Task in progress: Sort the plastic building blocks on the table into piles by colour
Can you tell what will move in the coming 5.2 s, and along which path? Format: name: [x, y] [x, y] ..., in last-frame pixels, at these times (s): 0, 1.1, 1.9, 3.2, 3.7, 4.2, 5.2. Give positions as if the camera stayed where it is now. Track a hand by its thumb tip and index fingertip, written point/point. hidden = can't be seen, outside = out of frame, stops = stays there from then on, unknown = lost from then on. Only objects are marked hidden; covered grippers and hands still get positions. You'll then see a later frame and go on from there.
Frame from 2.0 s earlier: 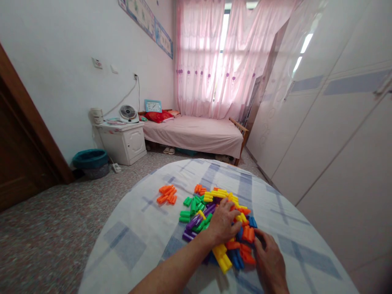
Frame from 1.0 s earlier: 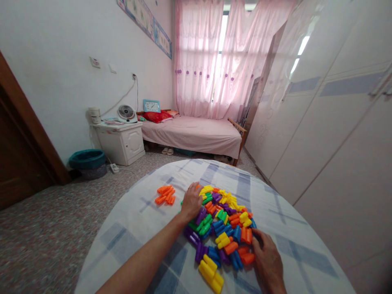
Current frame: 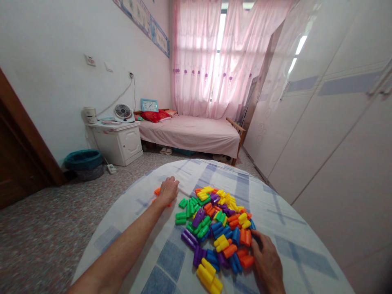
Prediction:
bunch of orange blocks: [158, 193] [158, 193] [158, 193] [158, 193] [158, 193] [158, 193] [169, 195]
orange block: [198, 192] [195, 192] [179, 189] stops
long yellow block: [205, 193] [205, 193] [206, 188] [250, 242] stops
left hand: [176, 189]/[178, 187] [191, 190]/[193, 187] [201, 193]/[201, 188] [196, 213]/[201, 207] [188, 219]/[187, 213] [183, 216]/[184, 219] [167, 189]/[167, 186]

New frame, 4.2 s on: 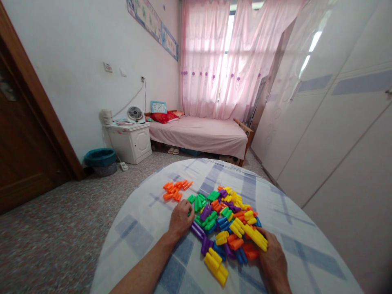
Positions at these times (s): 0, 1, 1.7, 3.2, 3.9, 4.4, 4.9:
bunch of orange blocks: [172, 192] [179, 191] [197, 184] [199, 182] stops
green double-tube block: [191, 212] [191, 212] [191, 212] [178, 229] [170, 214] stops
small green block: [192, 199] [192, 199] [192, 199] [182, 214] [177, 207] stops
left hand: [192, 210]/[193, 212] [177, 185]/[177, 182] [193, 176]/[196, 176] [185, 219]/[188, 211] [203, 206]/[199, 200] [198, 208]/[201, 201] [178, 200]/[181, 196]

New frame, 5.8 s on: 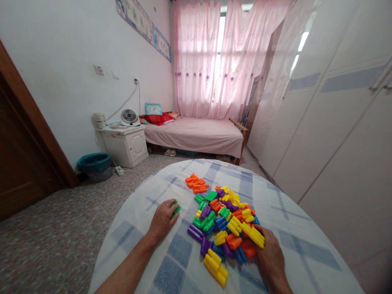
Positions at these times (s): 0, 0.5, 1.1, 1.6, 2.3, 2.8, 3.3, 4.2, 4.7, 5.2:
green twin-peg block: [199, 199] [199, 199] [199, 199] [199, 199] [199, 199] [199, 199] [200, 198] [176, 203] [175, 207] [175, 209]
left hand: [178, 213]/[180, 207] [177, 212]/[180, 206] [177, 212]/[180, 206] [177, 212]/[180, 206] [180, 208]/[184, 203] [193, 206]/[199, 200] [197, 204]/[201, 204] [175, 205]/[178, 200] [176, 206]/[175, 204] [176, 207]/[176, 203]

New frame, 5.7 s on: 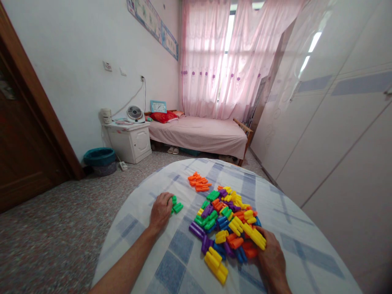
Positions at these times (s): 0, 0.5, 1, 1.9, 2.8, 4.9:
flat green block: [213, 195] [213, 195] [213, 195] [213, 195] [214, 191] [174, 194]
left hand: [171, 199]/[175, 197] [176, 202]/[175, 204] [176, 202]/[176, 200] [187, 200]/[190, 196] [213, 195]/[215, 195] [176, 193]/[179, 191]

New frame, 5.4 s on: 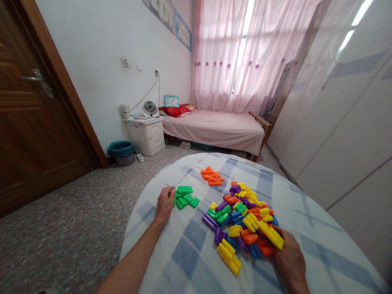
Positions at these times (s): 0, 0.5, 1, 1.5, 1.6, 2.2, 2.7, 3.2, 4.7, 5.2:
green double-tube block: [212, 213] [212, 213] [211, 214] [182, 197] [180, 198] [168, 204] [168, 204] [168, 204] hidden hidden
long green block: [223, 213] [223, 213] [223, 213] [223, 213] [223, 213] [223, 213] [224, 215] [224, 216] [179, 201] [179, 201]
left hand: [174, 190]/[176, 189] [199, 204]/[201, 199] [214, 215]/[216, 204] [185, 193]/[188, 189] [180, 192]/[184, 188] [215, 211]/[217, 206] [225, 222]/[221, 218] [222, 221]/[221, 219] [173, 190]/[175, 188] [173, 190]/[175, 188]

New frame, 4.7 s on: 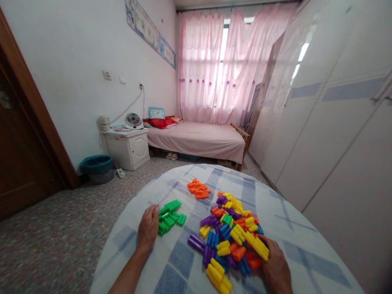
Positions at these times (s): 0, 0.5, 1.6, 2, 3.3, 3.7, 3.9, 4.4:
short green block: [228, 220] [228, 220] [228, 220] [228, 220] [229, 221] [228, 221] [221, 217] [209, 210]
left hand: [157, 209]/[160, 206] [157, 209]/[160, 206] [175, 216]/[174, 206] [182, 223]/[186, 217] [225, 220]/[231, 214] [224, 217]/[229, 213] [221, 221]/[228, 214] [206, 210]/[211, 203]

